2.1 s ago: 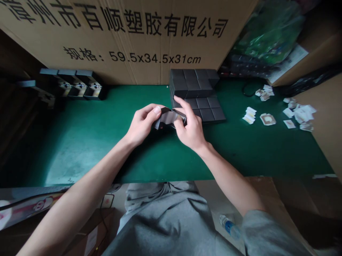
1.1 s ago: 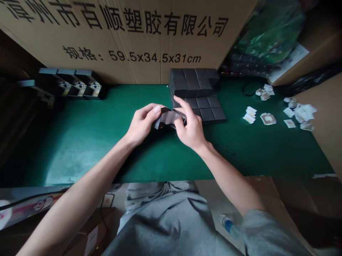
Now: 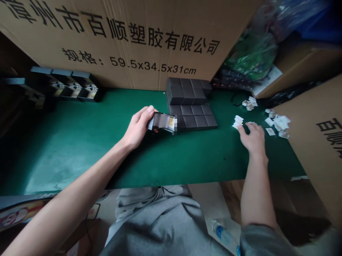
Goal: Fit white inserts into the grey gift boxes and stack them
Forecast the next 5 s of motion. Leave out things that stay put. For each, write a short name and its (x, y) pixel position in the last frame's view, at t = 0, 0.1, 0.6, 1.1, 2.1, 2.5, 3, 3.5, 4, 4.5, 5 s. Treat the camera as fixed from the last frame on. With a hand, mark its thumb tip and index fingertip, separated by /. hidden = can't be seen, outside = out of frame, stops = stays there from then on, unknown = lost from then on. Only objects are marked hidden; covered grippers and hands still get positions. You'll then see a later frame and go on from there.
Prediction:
grey hinged gift box: (163, 122) (163, 123) (162, 122) (157, 119) (159, 113) stops
white folded box insert: (252, 125) (252, 125) (247, 135) (243, 133) (188, 107) (186, 110) (185, 109) (184, 113) stops
left hand: (151, 106)/(158, 117) (152, 106)/(159, 117) (151, 105)/(158, 116) (142, 96)/(155, 112) (146, 99)/(155, 107) stops
right hand: (239, 126)/(241, 124) (239, 128)/(239, 128) (241, 133)/(243, 129) (240, 131)/(242, 126) (184, 116)/(187, 98) (179, 120)/(185, 105) (181, 118)/(183, 103) (180, 119)/(178, 108) (187, 118)/(177, 114) (190, 119)/(179, 111) (178, 118)/(180, 109)

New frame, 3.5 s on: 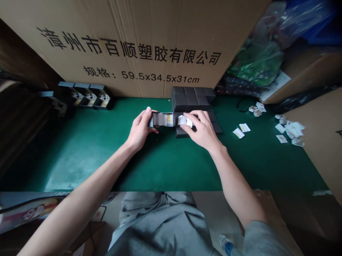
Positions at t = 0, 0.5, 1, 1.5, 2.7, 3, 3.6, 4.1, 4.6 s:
grey hinged gift box: (162, 119) (162, 120) (162, 120) (162, 121) (168, 129) stops
white folded box insert: (185, 121) (186, 119) (187, 121) (187, 121) (178, 127) (178, 127) (176, 132) stops
left hand: (150, 107)/(158, 114) (150, 107)/(159, 114) (151, 107)/(159, 115) (151, 107)/(159, 115) (166, 125)/(170, 117) (165, 124)/(170, 118) (165, 124)/(171, 120) stops
right hand: (183, 125)/(182, 115) (191, 124)/(181, 120) (194, 125)/(183, 118) (182, 124)/(184, 115) (180, 133)/(168, 124) (179, 134)/(166, 126) (177, 134)/(165, 120) (177, 134)/(167, 124) (174, 136)/(168, 129)

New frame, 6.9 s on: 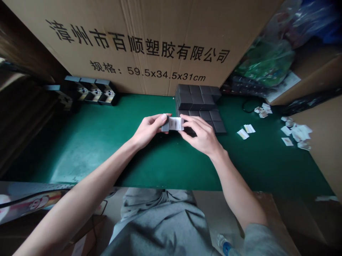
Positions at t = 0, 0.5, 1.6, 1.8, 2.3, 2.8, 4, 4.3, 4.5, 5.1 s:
grey hinged gift box: (169, 124) (169, 123) (177, 131) stops
left hand: (167, 115)/(172, 116) (165, 112)/(172, 118) (180, 141)/(175, 121) (179, 141)/(177, 121) (178, 141)/(179, 122) (178, 141)/(178, 120) (179, 140)/(175, 119) (179, 141)/(176, 119) (178, 141)/(177, 121) (179, 141)/(178, 121)
right hand: (182, 130)/(180, 129) (181, 129)/(180, 127) (186, 122)/(181, 116) (186, 122)/(180, 117) (184, 123)/(182, 119) (185, 121)/(181, 120) (185, 120)/(184, 117) (187, 120)/(183, 118) (186, 121)/(182, 119) (184, 122)/(179, 119)

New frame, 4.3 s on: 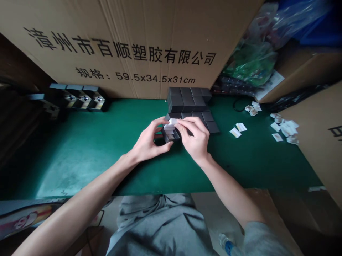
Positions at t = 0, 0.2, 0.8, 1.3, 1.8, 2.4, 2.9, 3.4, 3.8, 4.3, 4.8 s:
grey hinged gift box: (170, 134) (170, 133) (170, 134) (171, 134) (172, 136) (170, 137) (167, 138) (167, 139) (169, 140) (168, 142) (167, 143)
white folded box insert: (172, 124) (171, 125) (170, 126) (171, 127) (174, 126) (169, 130) (169, 131) (169, 132) (171, 132) (169, 136) (169, 136)
left hand: (172, 144)/(168, 123) (172, 145)/(169, 125) (172, 144)/(170, 125) (173, 146)/(171, 125) (174, 146)/(168, 125) (169, 130)/(168, 118) (168, 131)/(167, 119) (170, 131)/(167, 120) (170, 135)/(168, 117) (168, 128)/(168, 120) (168, 127)/(167, 121)
right hand: (178, 124)/(175, 122) (178, 124)/(174, 123) (175, 126)/(171, 123) (178, 124)/(173, 123) (179, 123)/(179, 114) (173, 126)/(172, 117) (169, 131)/(168, 117) (169, 134)/(167, 120) (170, 131)/(167, 120) (173, 127)/(168, 121) (174, 128)/(167, 121)

